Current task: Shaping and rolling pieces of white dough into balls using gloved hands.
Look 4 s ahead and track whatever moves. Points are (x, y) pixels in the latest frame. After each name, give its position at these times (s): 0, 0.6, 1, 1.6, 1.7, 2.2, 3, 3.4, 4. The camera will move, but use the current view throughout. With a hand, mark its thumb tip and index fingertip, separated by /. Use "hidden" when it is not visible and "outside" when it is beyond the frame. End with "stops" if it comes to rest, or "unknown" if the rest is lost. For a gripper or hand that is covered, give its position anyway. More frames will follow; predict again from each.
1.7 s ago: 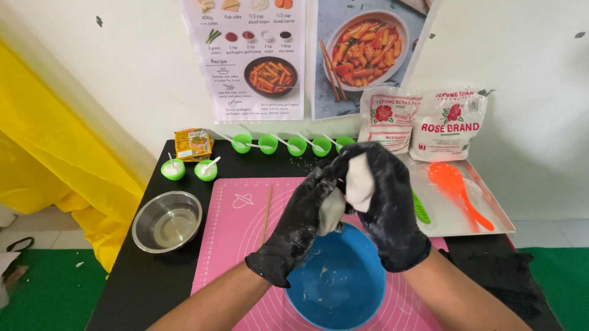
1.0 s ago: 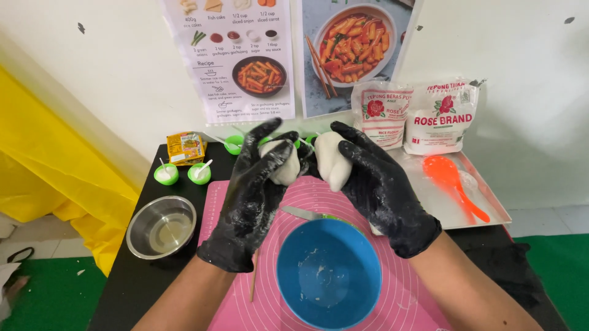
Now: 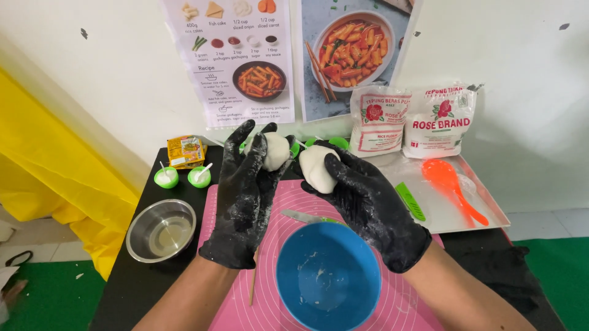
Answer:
smaller white dough piece: (273, 151) (270, 177) (278, 173) (290, 164) (290, 166) (284, 171) (313, 225) (301, 237) (311, 231)
larger white dough piece: (318, 168) (364, 177) (360, 193) (360, 175) (371, 182) (355, 177) (336, 205) (321, 229) (332, 210)
left hand: (265, 142)/(260, 132) (254, 155)/(259, 137) (269, 149)/(278, 136) (284, 145)/(277, 128) (277, 151)/(287, 147) (287, 153)/(291, 136) (314, 197)/(332, 183) (307, 182)/(336, 193) (307, 194)/(325, 231)
right hand: (333, 159)/(318, 144) (354, 187)/(380, 145) (360, 151)/(334, 142) (376, 141)/(347, 146) (382, 147)/(356, 150) (378, 149)/(355, 152) (332, 195)/(327, 203) (314, 220)/(303, 205) (329, 188)/(311, 163)

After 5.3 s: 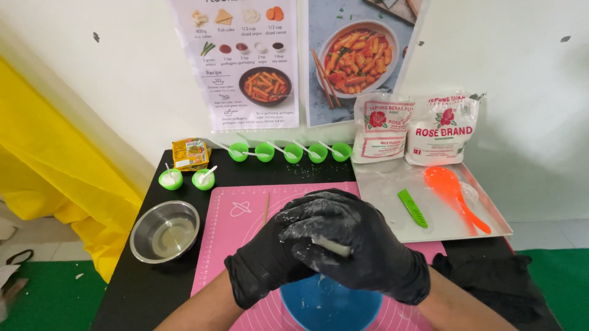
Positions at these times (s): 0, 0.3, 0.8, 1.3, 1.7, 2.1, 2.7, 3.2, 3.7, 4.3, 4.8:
smaller white dough piece: hidden hidden (334, 227) (295, 159) (278, 170) (274, 172) (280, 172) (270, 187) (319, 227) (307, 294) (330, 288)
larger white dough piece: (331, 245) (336, 223) (353, 183) (339, 169) (350, 178) (352, 180) (361, 187) (357, 199) (377, 159) (370, 179) (367, 177)
left hand: (352, 246)/(349, 229) (358, 251)/(356, 239) (358, 230)/(350, 226) (300, 164)/(294, 138) (261, 141)/(289, 146) (270, 147)/(288, 144) (262, 142)/(276, 163) (258, 155)/(265, 163) (342, 193)/(329, 222) (332, 294)/(352, 282) (338, 201)/(333, 202)
right hand: (300, 240)/(287, 227) (327, 197)/(306, 194) (362, 164)/(361, 163) (337, 159)/(334, 151) (345, 165)/(347, 156) (340, 200)/(356, 147) (360, 173)/(340, 160) (346, 194)/(351, 157) (369, 164)/(380, 136) (346, 183)/(362, 145) (369, 155)/(351, 143)

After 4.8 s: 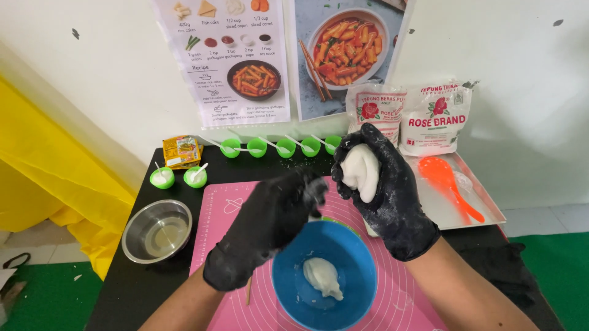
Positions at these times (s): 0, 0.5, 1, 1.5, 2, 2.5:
larger white dough piece: (361, 171) (312, 181) (317, 205) (325, 202) (343, 202) (351, 195)
left hand: (332, 196)/(327, 197) (302, 136)/(313, 133) (313, 172)/(315, 158) (299, 163)/(321, 180) (329, 179)/(332, 177) (345, 185)/(340, 162)
right hand: (362, 148)/(344, 137) (364, 145)/(343, 114) (316, 223)/(300, 140) (386, 145)/(344, 96) (352, 188)/(331, 109) (332, 195)/(332, 119)

